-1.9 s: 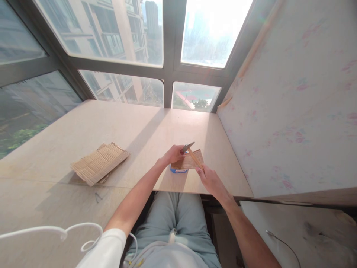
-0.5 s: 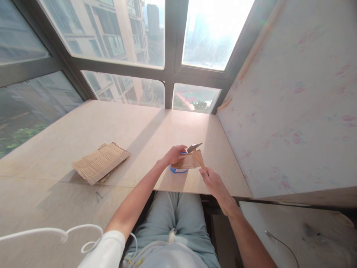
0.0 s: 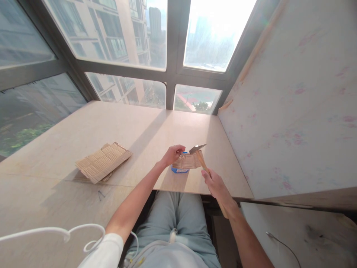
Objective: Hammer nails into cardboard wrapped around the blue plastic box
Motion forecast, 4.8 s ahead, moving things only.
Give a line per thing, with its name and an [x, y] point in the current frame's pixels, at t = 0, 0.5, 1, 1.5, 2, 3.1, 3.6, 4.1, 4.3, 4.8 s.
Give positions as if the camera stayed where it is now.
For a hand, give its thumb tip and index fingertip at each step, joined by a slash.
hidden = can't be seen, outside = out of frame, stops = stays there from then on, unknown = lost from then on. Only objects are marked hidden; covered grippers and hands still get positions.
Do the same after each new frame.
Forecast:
wooden-handled hammer: [203, 164] [203, 165] [201, 165] [212, 163] [211, 163] [210, 158] [213, 159] [210, 160] stops
right hand: [203, 170]/[204, 177] [202, 171]/[203, 178] [200, 170]/[200, 178] [204, 163]/[206, 164] [204, 164]/[205, 163] [203, 160]/[206, 163] [204, 159]/[209, 162] [202, 159]/[208, 162] [201, 157]/[208, 161] [199, 157]/[206, 159]

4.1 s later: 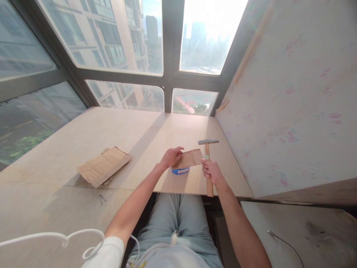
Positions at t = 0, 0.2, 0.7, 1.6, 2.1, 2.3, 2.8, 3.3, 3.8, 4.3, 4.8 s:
wooden-handled hammer: [208, 160] [208, 160] [205, 160] [206, 161] [205, 160] [206, 161] [206, 163] [206, 162] [207, 164] [199, 163] [194, 164]
left hand: [182, 155]/[185, 151] [182, 154]/[185, 149] [179, 153]/[183, 148] [180, 154]/[183, 152] [179, 155]/[182, 153] [179, 156]/[182, 153] [180, 156]/[183, 154] [180, 157]/[182, 155] [180, 157]/[182, 156] [180, 158]/[182, 153] [179, 158]/[180, 157]
right hand: [200, 159]/[206, 163] [200, 158]/[206, 161] [198, 158]/[204, 160] [198, 158]/[205, 160] [198, 159]/[205, 161] [198, 160]/[205, 162] [198, 162]/[205, 164] [197, 161]/[204, 163] [200, 161]/[205, 165] [199, 167]/[200, 173] [194, 168]/[196, 175]

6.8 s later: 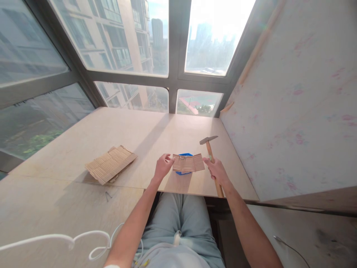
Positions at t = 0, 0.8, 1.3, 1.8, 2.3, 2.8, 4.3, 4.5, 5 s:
left hand: [174, 158]/[170, 155] [179, 157]/[176, 154] [177, 158]/[175, 154] [177, 159]/[177, 152] [178, 157]/[178, 151] [177, 156]/[179, 153] [183, 155]/[185, 157] [183, 155]/[184, 157] [184, 152]/[184, 155]

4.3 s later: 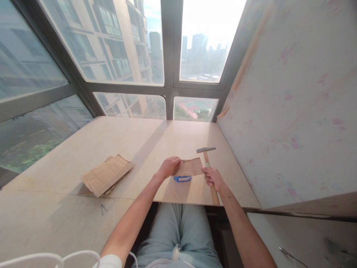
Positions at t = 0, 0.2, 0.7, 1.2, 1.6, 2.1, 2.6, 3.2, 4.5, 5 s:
wooden-handled hammer: [209, 168] [208, 168] [210, 168] [211, 168] [211, 168] [211, 169] [210, 169] [209, 169] [209, 170] [223, 183]
left hand: [181, 163]/[182, 165] [180, 163]/[182, 165] [181, 160]/[181, 162] [181, 160]/[183, 162] [182, 162]/[183, 163] [180, 162]/[182, 163] [177, 162]/[182, 157] [179, 164]/[182, 164] [180, 167]/[183, 163] [154, 175]/[153, 168]
right hand: [201, 168]/[208, 171] [201, 168]/[207, 171] [202, 168]/[208, 171] [203, 168]/[210, 171] [204, 168]/[211, 173] [203, 169]/[210, 173] [202, 169]/[209, 172] [201, 169]/[209, 172] [202, 169]/[208, 173] [218, 181]/[215, 187]

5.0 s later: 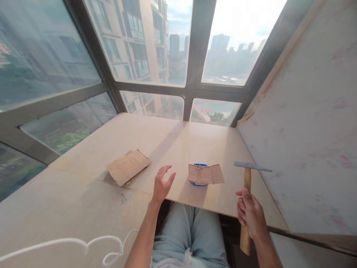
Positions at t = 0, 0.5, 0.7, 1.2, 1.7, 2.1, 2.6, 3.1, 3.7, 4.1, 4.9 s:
wooden-handled hammer: [247, 194] [239, 204] [236, 209] [239, 204] [258, 222] [257, 217] [239, 193] [234, 191] [230, 189] [229, 189] [225, 181]
small metal nail: [124, 197] [124, 197] [124, 197] [123, 196] [184, 176] [203, 164] stops
left hand: [173, 173]/[171, 167] [122, 205]/[118, 205] [119, 204]/[120, 205] [123, 201]/[121, 202] [180, 178]/[182, 177] [203, 164]/[207, 162] [203, 165]/[208, 162] [203, 166]/[209, 164] [203, 166]/[208, 163] [203, 166]/[207, 164] [203, 168]/[206, 165]

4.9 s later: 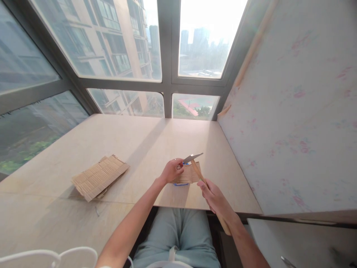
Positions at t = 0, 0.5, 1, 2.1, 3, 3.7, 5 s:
wooden-handled hammer: [202, 179] [200, 179] [198, 178] [205, 195] [213, 199] [224, 201] [221, 204]
small metal nail: [97, 211] [97, 211] [97, 211] [96, 211] [112, 201] [182, 163] [185, 168]
left hand: [182, 167]/[185, 165] [182, 170]/[186, 160] [182, 170]/[185, 160] [102, 207]/[98, 204] [107, 207]/[107, 209] [182, 164]/[187, 158] [184, 169]/[192, 162]
right hand: [199, 181]/[201, 190] [200, 183]/[202, 192] [198, 183]/[199, 190] [202, 202]/[202, 206] [208, 202]/[208, 206] [220, 203]/[217, 210] [216, 204]/[215, 212]

